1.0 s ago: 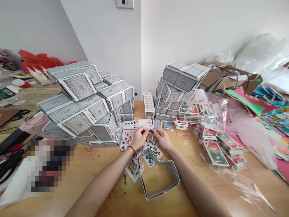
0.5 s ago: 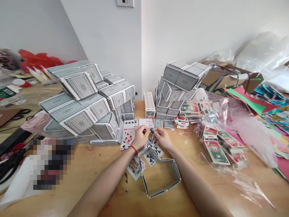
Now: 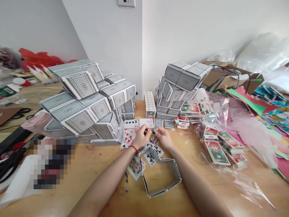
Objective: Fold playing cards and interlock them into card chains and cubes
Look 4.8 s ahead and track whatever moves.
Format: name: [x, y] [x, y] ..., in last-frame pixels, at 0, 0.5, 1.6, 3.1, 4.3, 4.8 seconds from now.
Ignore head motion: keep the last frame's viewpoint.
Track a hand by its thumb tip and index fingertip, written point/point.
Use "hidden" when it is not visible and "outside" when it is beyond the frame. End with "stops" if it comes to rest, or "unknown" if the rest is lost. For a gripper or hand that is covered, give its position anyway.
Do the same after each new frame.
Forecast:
left hand: [152, 131]/[151, 133] [151, 131]/[148, 136] [151, 131]/[147, 136] [148, 131]/[145, 133] [146, 129]/[147, 131] [146, 130]/[147, 129]

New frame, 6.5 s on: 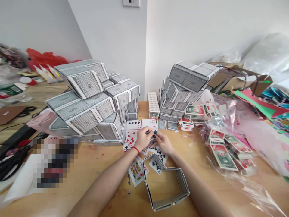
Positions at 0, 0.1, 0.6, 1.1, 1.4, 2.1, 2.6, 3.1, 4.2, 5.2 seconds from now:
folded face-card piece with grey back: [153, 137] [153, 137] [154, 135] [154, 136] [157, 130] [155, 129] [154, 129] [156, 131] [165, 126] [159, 131]
left hand: [154, 131]/[154, 133] [154, 131]/[154, 133] [153, 131]/[154, 134] [154, 130]/[154, 134] [154, 132]/[153, 133] [151, 129]/[152, 130] [150, 129]/[152, 127] [152, 130]/[154, 130] [155, 135]/[157, 127] [157, 139]/[158, 126]
right hand: [154, 136]/[149, 133] [154, 135]/[149, 134] [154, 135]/[152, 137] [155, 133]/[154, 135] [161, 128]/[160, 132] [157, 131]/[157, 130] [158, 132]/[156, 128] [161, 130]/[159, 126] [169, 127]/[169, 127] [165, 130]/[163, 125]

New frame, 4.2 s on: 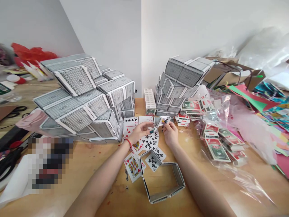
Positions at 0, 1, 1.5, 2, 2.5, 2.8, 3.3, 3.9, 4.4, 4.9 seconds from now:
folded face-card piece with grey back: [162, 123] [155, 128] [156, 128] [154, 128] [154, 128] [154, 127] [155, 128] [157, 127] stops
right hand: [166, 123]/[166, 124] [162, 126]/[160, 122] [161, 125]/[156, 122] [157, 128]/[156, 122] [155, 130]/[154, 123] [155, 130]/[155, 123] [154, 131]/[155, 122] [153, 131]/[158, 120] [154, 134]/[158, 122] [154, 132]/[158, 120]

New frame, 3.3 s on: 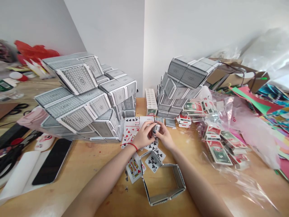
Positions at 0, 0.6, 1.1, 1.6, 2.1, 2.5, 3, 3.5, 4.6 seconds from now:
right hand: [155, 132]/[156, 123] [154, 132]/[159, 121] [154, 134]/[159, 123] [155, 133]/[159, 120] [160, 133]/[158, 122] [160, 131]/[156, 122] [159, 127]/[155, 131] [157, 128]/[153, 130] [156, 132]/[154, 126]

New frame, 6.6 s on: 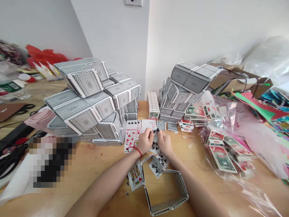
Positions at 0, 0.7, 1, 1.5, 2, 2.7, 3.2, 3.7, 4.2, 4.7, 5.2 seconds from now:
folded face-card piece with grey back: [155, 134] [154, 132] [154, 133] [156, 134] [167, 127] [167, 127] [170, 125] [170, 124] [169, 125] stops
heart-shaped ring of interlocked cards: [165, 186] [165, 186] [165, 186] [165, 186] [165, 186] [168, 190] [154, 146] [153, 156] [161, 178] [167, 183] [167, 183]
black clubs playing card: [157, 167] [157, 167] [157, 167] [157, 167] [157, 167] [157, 167] [157, 167] [157, 167] [157, 167] [157, 167] [161, 152]
left hand: [153, 132]/[153, 134] [150, 129]/[151, 131] [150, 130]/[151, 132] [152, 131]/[153, 129] [163, 163]/[166, 146] [161, 172]/[178, 175] [148, 136]/[153, 136] [148, 143]/[152, 145] [161, 156]/[165, 148] [160, 161]/[162, 146] [161, 160]/[159, 144]
right hand: [158, 131]/[158, 140] [155, 135]/[154, 134] [156, 135]/[156, 138] [161, 131]/[161, 137] [171, 126]/[171, 133] [172, 125]/[171, 132] [174, 125]/[173, 130] [173, 125]/[173, 129] [171, 126]/[172, 130] stops

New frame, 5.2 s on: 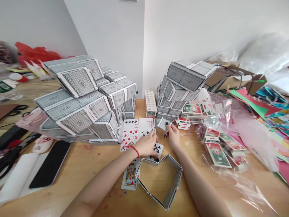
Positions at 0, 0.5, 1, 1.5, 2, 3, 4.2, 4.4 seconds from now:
folded face-card piece with grey back: [164, 124] [164, 124] [164, 124] [166, 123] [167, 122] [164, 125] [164, 129] [177, 126]
black clubs playing card: [158, 150] [157, 150] [157, 151] [160, 139] [159, 131] [151, 121] [153, 131] [169, 121]
ten of clubs playing card: hidden hidden hidden [147, 141] [143, 140] [150, 148] stops
left hand: [158, 158]/[156, 142] [161, 157]/[160, 143] [159, 156]/[158, 143] [154, 133]/[153, 134] [150, 126]/[150, 125] [144, 122]/[145, 118] [149, 127]/[152, 124] [157, 127]/[159, 121]
right hand: [167, 124]/[167, 129] [167, 124]/[167, 128] [167, 124]/[167, 129] [168, 124]/[168, 127] [169, 124]/[168, 125] [167, 124]/[166, 126] [165, 128]/[165, 130] [178, 126]/[178, 129]

